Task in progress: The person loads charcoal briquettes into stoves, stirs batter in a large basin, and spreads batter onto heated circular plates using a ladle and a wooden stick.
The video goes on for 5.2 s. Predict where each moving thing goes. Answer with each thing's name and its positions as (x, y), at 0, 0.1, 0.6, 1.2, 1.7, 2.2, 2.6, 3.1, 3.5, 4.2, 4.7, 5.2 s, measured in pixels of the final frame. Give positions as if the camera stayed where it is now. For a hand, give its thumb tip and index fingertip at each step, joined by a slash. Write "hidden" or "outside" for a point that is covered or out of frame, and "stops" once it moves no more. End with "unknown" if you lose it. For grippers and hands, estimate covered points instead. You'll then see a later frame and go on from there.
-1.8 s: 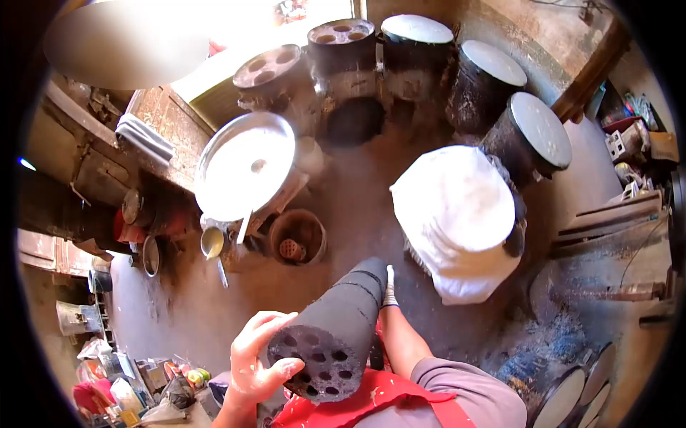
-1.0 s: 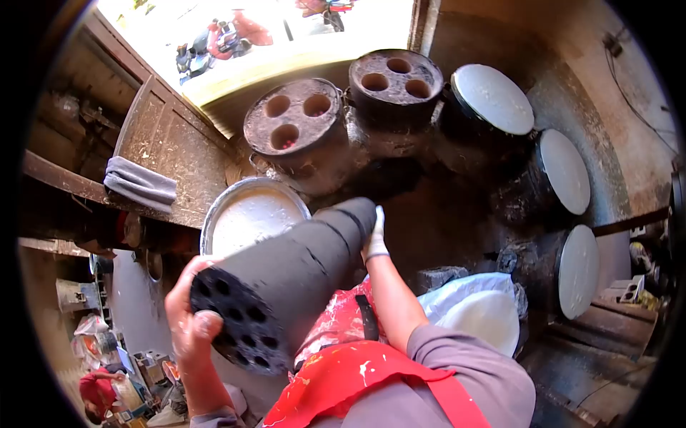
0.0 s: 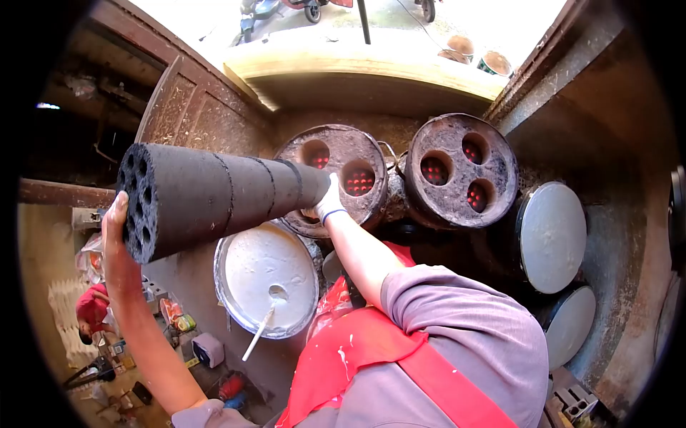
black honeycomb briquette: (174, 200) (177, 187) (205, 123) (215, 107) (192, 130) (189, 116) (491, 114) (493, 184) (484, 189) (482, 193) stops
black honeycomb briquette: (242, 192) (248, 185) (249, 150) (232, 163) (228, 175) (241, 153) (261, 135) (253, 142) (250, 142) (251, 141) (250, 139) (445, 140)
black honeycomb briquette: (281, 187) (284, 183) (276, 164) (251, 193) (246, 207) (256, 189) (284, 173) (298, 160) (298, 159) (279, 177) (270, 172) (277, 154)
black honeycomb briquette: (303, 186) (307, 185) (298, 176) (280, 196) (273, 211) (279, 198) (301, 188) (322, 172) (324, 168) (299, 188) (293, 185) (303, 171)
black honeycomb briquette: (316, 186) (319, 186) (312, 183) (301, 196) (295, 207) (300, 198) (313, 191) (327, 181) (328, 179) (312, 191) (309, 190) (315, 180)
black honeycomb briquette: (325, 186) (327, 187) (323, 190) (315, 199) (309, 205) (313, 200) (320, 195) (331, 188) (332, 187) (321, 196) (319, 195) (325, 188)
left hand: (114, 203)/(127, 189) (119, 184)/(135, 173) (156, 103)/(175, 112) (166, 95)/(191, 105) (135, 97)/(196, 108) (160, 107)/(205, 90) (200, 105)/(216, 91) (185, 119)/(207, 93) (184, 119)/(204, 95) (181, 121)/(205, 97) (177, 123)/(212, 102) (216, 117)/(240, 104)
right hand: (331, 169)/(312, 165) (332, 170)/(314, 166) (332, 171)/(316, 169) (274, 103)/(306, 28) (194, 158)/(155, 73) (173, 146)/(172, 18) (494, 138)/(521, 62) (487, 202)/(507, 165) (479, 204)/(497, 172) (315, 170)/(317, 64) (260, 158)/(231, 80) (437, 160)/(453, 112)

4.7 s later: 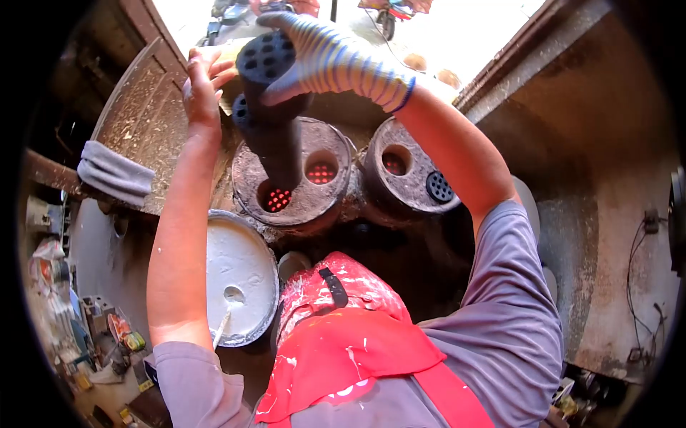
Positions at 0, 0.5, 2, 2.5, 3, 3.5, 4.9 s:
black honeycomb briquette: (272, 71) (414, 124) (397, 159) stops
black honeycomb briquette: (263, 126) (265, 117) (262, 111) (402, 93) (444, 129) (433, 137) (430, 142)
black honeycomb briquette: (275, 152) (282, 144) (275, 143) (275, 143) (275, 143) (275, 143) (304, 122)
black honeycomb briquette: (282, 169) (286, 163) (282, 164) (282, 164) (282, 164) (282, 164) (276, 154)
left hand: (192, 52)/(219, 52) (222, 64)/(239, 65) (218, 63)/(234, 67) (223, 77)/(238, 79) (232, 71)/(242, 74) (228, 79)/(236, 80) (253, 139)/(246, 139)
right hand: (273, 93)/(269, 19) (409, 140)/(424, 99) (264, 139)/(256, 75) (395, 113)/(416, 61) (438, 139)/(457, 116) (427, 149)/(443, 126) (303, 148)/(299, 87)

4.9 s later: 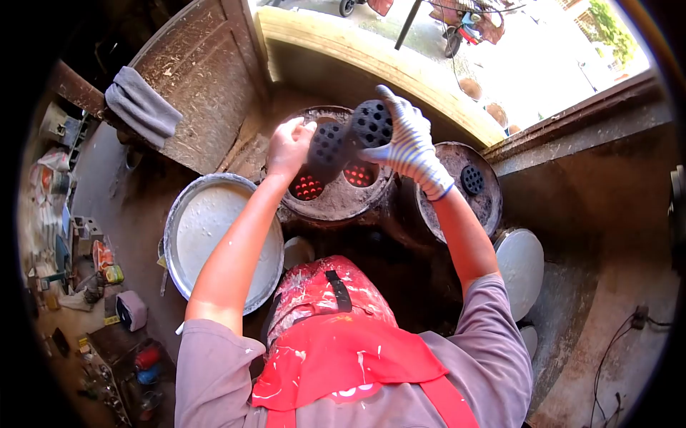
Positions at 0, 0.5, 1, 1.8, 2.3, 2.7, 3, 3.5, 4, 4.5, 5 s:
black honeycomb briquette: (370, 125) (372, 157) (359, 162) (361, 171) stops
black honeycomb briquette: (327, 146) (330, 146) (330, 145) (330, 145) (325, 137) (325, 105) (319, 120) (318, 131) stops
left hand: (310, 124)/(301, 121) (322, 134)/(307, 126) (295, 153)/(283, 145) (259, 236)/(252, 225) (271, 245)/(264, 235) (292, 229)/(285, 220) (298, 232)/(289, 223) (301, 237)/(291, 228) (290, 251)/(279, 244) (218, 307)/(208, 300) (189, 322)/(181, 311)
right hand: (366, 154)/(383, 90) (372, 178)/(384, 132) (360, 180)/(366, 140) (336, 154)/(354, 115) (322, 158)/(327, 108) (332, 119)/(323, 78) (328, 130)/(314, 96) (326, 140)/(311, 113) (333, 128)/(323, 106) (348, 229)/(353, 227) (240, 323)/(245, 310)

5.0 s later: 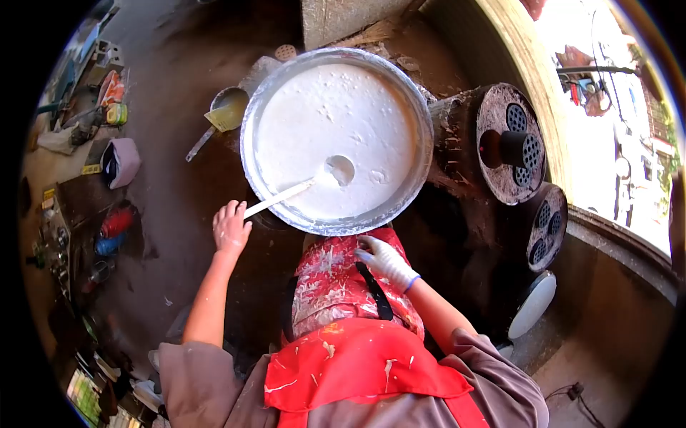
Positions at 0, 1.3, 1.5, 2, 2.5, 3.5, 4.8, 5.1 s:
black honeycomb briquette: (520, 149) (520, 143) (521, 146) (495, 144) (488, 150) stops
long-handled batter ladle: (285, 195) (342, 215) (341, 213) (336, 213) (343, 214) (357, 215) (333, 205) (322, 208)
left hand: (249, 222)/(245, 203) (338, 266)/(335, 265) (337, 262)/(334, 263) (332, 258)/(331, 258) (341, 254)/(345, 252) (369, 222)/(366, 222) (330, 204)/(323, 205) (362, 207)/(365, 201)
right hand: (355, 254)/(359, 238) (518, 152)/(548, 148) (518, 155)/(548, 152) (490, 151)/(521, 147) (492, 158)/(518, 156) (361, 283)/(367, 243) (331, 249)/(338, 232) (323, 254)/(332, 236)

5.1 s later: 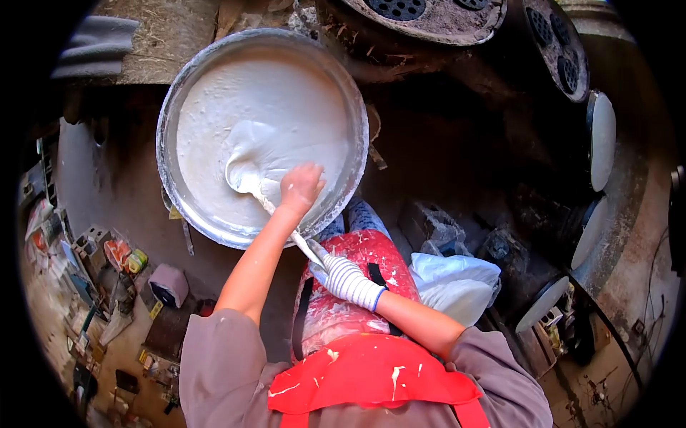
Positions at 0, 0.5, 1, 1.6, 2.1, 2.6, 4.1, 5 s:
long-handled batter ladle: (282, 223) (289, 223) (287, 222) (303, 149) (340, 204) (335, 198) (306, 257) (268, 212)
left hand: (321, 182)/(317, 176) (317, 149)/(314, 149) (301, 130)/(304, 122) (266, 184)/(266, 176) (299, 249)/(301, 246) (287, 247)/(289, 244) (238, 212)/(237, 210) (239, 233)/(239, 229)
right hand: (313, 266)/(312, 239) (317, 266)/(316, 239) (330, 282)/(328, 246) (312, 194)/(316, 173) (362, 259)/(355, 238) (345, 242)/(340, 228) (353, 299)/(342, 276) (298, 261)/(301, 261)

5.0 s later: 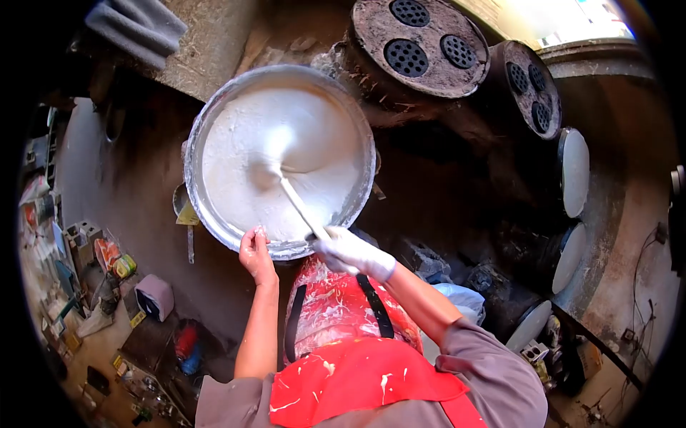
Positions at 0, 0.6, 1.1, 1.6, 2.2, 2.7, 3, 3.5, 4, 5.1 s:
long-handled batter ladle: (301, 208) (312, 215) (340, 289) hidden hidden (324, 228) (341, 254) (296, 237) (320, 238) (290, 191)
left hand: (262, 231)/(261, 229) (400, 181)/(398, 174) (353, 165)/(349, 159) (362, 164)/(359, 162) (375, 176)/(372, 172) (338, 256)/(334, 243) (353, 242)/(359, 239) (301, 224)/(304, 220) (332, 232)/(333, 229) (291, 161)/(293, 159)
right hand: (320, 250)/(321, 253) (334, 259)/(328, 252) (379, 275)/(367, 273) (397, 264)/(388, 255) (395, 256)/(389, 248) (344, 267)/(345, 241) (374, 315)/(375, 285) (340, 294)/(337, 275) (345, 298)/(343, 277) (312, 231)/(309, 208)

